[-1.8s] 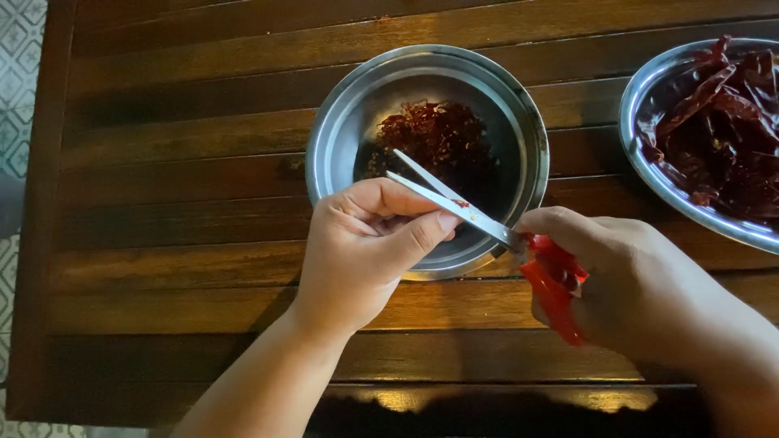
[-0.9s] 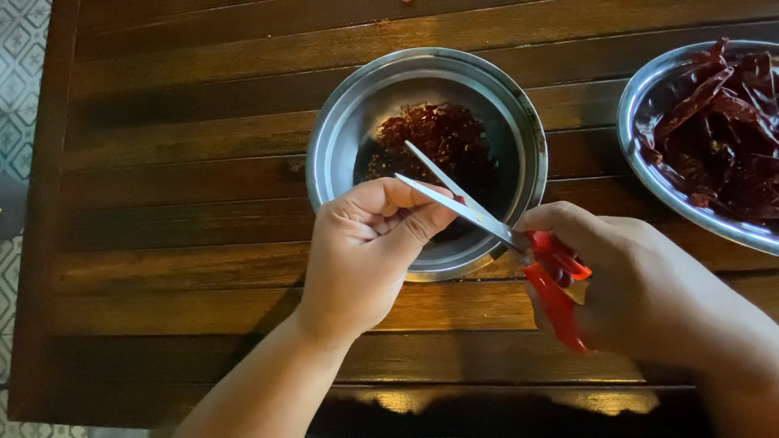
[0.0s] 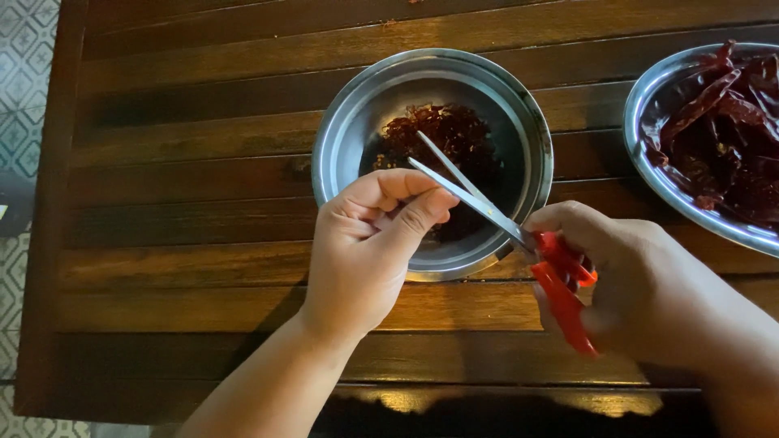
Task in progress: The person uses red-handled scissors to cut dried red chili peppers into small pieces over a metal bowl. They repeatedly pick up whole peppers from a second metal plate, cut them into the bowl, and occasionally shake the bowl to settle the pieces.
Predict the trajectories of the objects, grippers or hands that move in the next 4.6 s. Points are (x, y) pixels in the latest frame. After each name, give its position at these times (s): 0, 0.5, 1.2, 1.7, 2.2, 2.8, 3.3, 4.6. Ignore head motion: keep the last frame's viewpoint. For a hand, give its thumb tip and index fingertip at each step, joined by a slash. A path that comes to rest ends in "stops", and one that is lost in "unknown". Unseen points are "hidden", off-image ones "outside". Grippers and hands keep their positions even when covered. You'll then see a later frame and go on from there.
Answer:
red-handled scissors: (523, 238) (505, 243) (511, 244) (577, 198) (585, 203) (585, 200) (589, 197) (588, 216)
round metal bowl: (432, 164) (432, 164) (432, 164) (433, 164) (464, 205) stops
left hand: (443, 203)/(444, 191) (448, 209)/(445, 195) (449, 203)/(445, 200) (373, 131)/(351, 116) (353, 110)/(366, 112) (387, 22)/(381, 33) (435, 56)/(451, 57) (442, 71)/(455, 41)
right hand: (539, 294)/(529, 253) (521, 301)/(515, 250) (538, 294)/(513, 256) (588, 254)/(582, 197) (602, 248)/(593, 210) (601, 240)/(595, 207) (611, 249)/(602, 204) (623, 263)/(610, 219)

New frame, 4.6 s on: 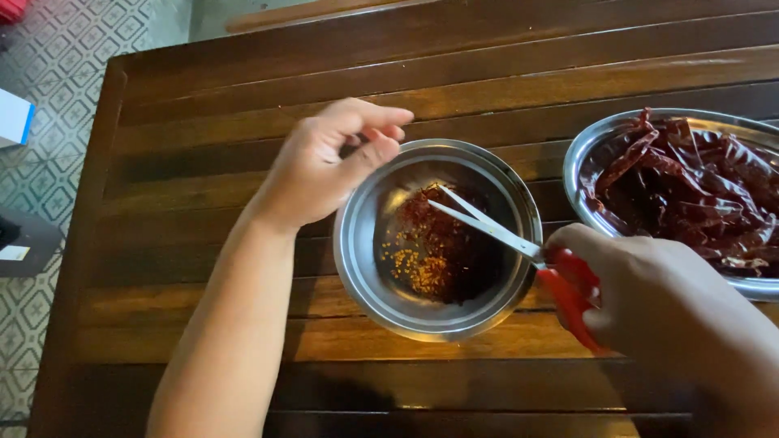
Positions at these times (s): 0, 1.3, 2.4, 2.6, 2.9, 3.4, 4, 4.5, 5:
red-handled scissors: (536, 254) (520, 321) (506, 284) (482, 300) (507, 270) (473, 281) (459, 298) (461, 302) (484, 278)
whole dried red chili: hidden hidden (564, 235) (405, 252) (334, 271) (363, 255) hidden hidden (371, 277)
left hand: (395, 146)/(408, 123) (661, 158)/(670, 148) (537, 221)/(538, 225) (383, 247)/(377, 250) (327, 249)/(340, 239) (376, 266)/(383, 258) (400, 296)/(411, 288) (402, 301)/(413, 296) (402, 285)/(400, 278)
right hand: (565, 295)/(554, 257) (552, 317)/(554, 317) (554, 313)/(544, 298) (529, 340)/(503, 309) (521, 325)/(518, 277) (486, 324)/(480, 285) (510, 350)/(469, 287) (505, 341)/(464, 294) (515, 320)/(495, 279)

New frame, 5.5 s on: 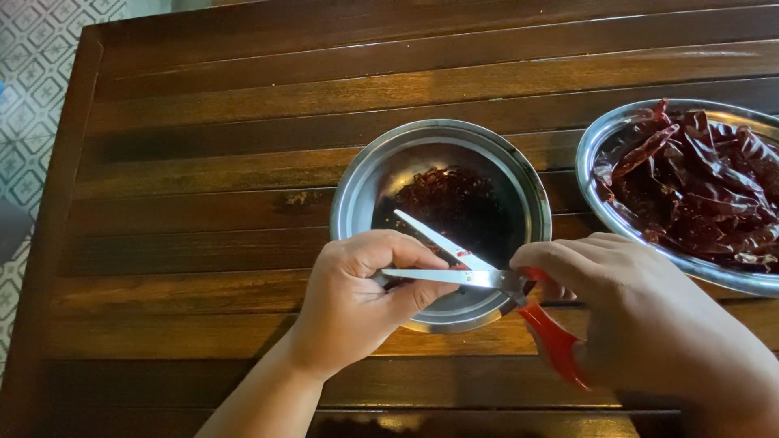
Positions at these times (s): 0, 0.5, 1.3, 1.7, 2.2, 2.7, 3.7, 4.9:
whole dried red chili: (420, 273) (415, 270) (416, 273) (404, 268) (408, 275) (406, 268) (403, 265) (407, 272)
left hand: (454, 288)/(452, 270) (453, 286)/(441, 267) (453, 288)/(443, 276) (448, 281)/(439, 262) (448, 286)/(439, 267) (445, 277)/(437, 258) (443, 273)/(432, 255) (449, 282)/(440, 266)
right hand: (550, 324)/(523, 281) (544, 305)/(526, 278) (563, 309)/(519, 276) (555, 307)/(522, 273) (578, 322)/(524, 277) (539, 309)/(523, 280) stops

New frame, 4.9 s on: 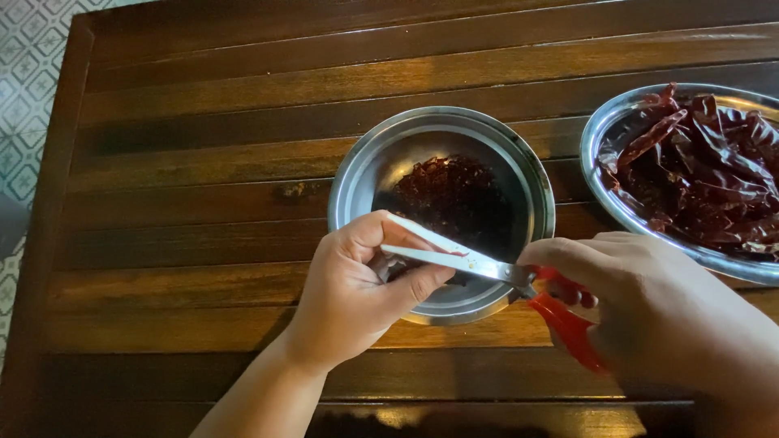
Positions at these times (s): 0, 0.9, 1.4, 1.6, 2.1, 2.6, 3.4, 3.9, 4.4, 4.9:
whole dried red chili: (408, 264) (410, 267) (413, 267) (412, 271) (409, 266) (409, 263) (409, 265) (403, 251) (413, 253) (424, 256)
left hand: (451, 274)/(441, 257) (450, 276)/(436, 263) (444, 275)/(435, 262) (450, 277)/(437, 264) (452, 276)/(446, 260) (453, 273)/(447, 258) (449, 272)/(397, 269) (442, 262)/(427, 240) (438, 265)/(384, 244) (446, 267)/(388, 252)
right hand: (546, 305)/(524, 272) (547, 312)/(524, 273) (546, 312)/(524, 276) (546, 319)/(519, 282) (562, 312)/(524, 270) (578, 312)/(528, 278) (545, 305)/(521, 275) (558, 298)/(531, 262) (548, 304)/(525, 265) (552, 307)/(528, 274)

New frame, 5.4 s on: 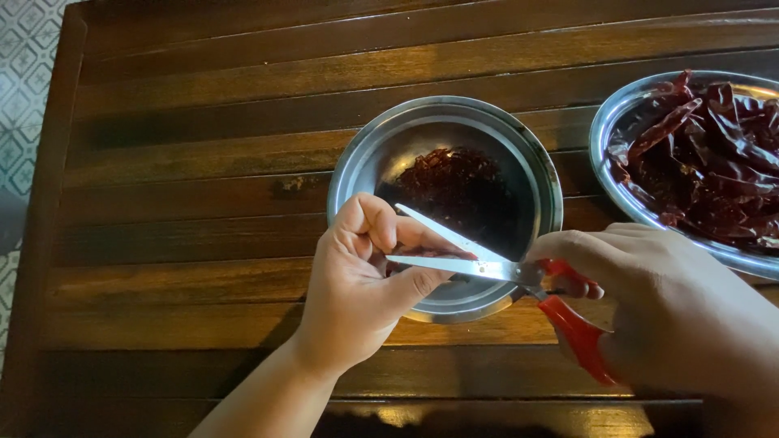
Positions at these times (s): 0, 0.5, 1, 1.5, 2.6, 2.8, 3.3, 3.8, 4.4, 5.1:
red-handled scissors: (516, 271) (516, 271) (516, 271) (538, 255) (516, 273) stops
whole dried red chili: (428, 254) (424, 257) (412, 259) (412, 244) (415, 266) (417, 261) (415, 259) (418, 267) (416, 262) (425, 258)
left hand: (449, 270)/(388, 250) (451, 270)/(393, 251) (453, 268)/(396, 249) (436, 252)/(394, 231) (455, 273)/(400, 250) (453, 271)/(394, 233) (450, 270)/(402, 231) (454, 276)/(409, 228) (456, 275)/(395, 238) (451, 270)/(399, 238)
right hand: (564, 312)/(532, 269) (570, 311)/(532, 268) (565, 300)/(533, 266) (571, 284)/(547, 263) (578, 300)/(529, 269) (558, 302)/(532, 273) (561, 306)/(540, 271) (584, 308)/(529, 271) (576, 309)/(528, 276) (572, 311)/(529, 269)

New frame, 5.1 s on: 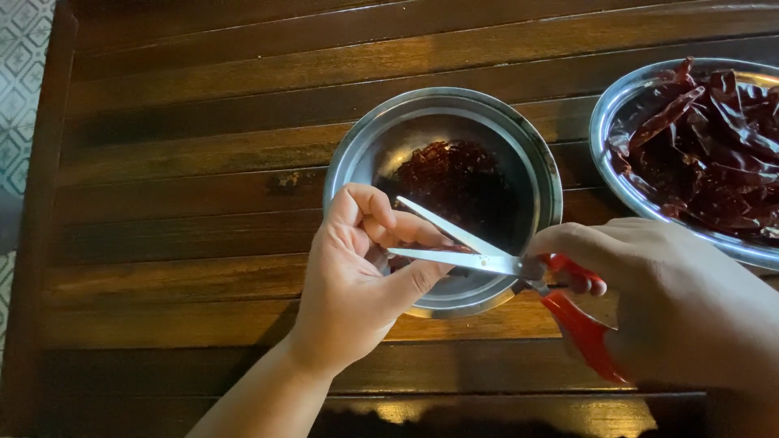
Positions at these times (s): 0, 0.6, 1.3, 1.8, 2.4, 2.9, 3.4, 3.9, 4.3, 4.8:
red-handled scissors: (521, 268) (540, 229) (545, 209) (544, 211) (545, 210) (545, 213) (539, 228) (534, 231) (539, 229) (541, 238)
whole dried red chili: (420, 253) (421, 244) (436, 231) (435, 229) (418, 223) (414, 223) (369, 189) (369, 193) (376, 194) (375, 196)
left hand: (447, 265)/(394, 233) (439, 255)/(397, 233) (438, 241)/(426, 250) (435, 235)/(431, 236) (427, 233)/(422, 210) (418, 232)/(409, 207) (379, 200)/(355, 179) (383, 203)/(362, 185) (388, 205)/(371, 188) (387, 201)/(380, 184)
right hand: (571, 305)/(528, 263) (572, 272)/(546, 234) (561, 257)/(558, 217) (559, 261)/(557, 218) (556, 261)/(559, 219) (554, 260)/(555, 220) (559, 257)/(547, 235) (559, 257)/(545, 241) (572, 254)/(547, 233) (552, 273)/(545, 237)

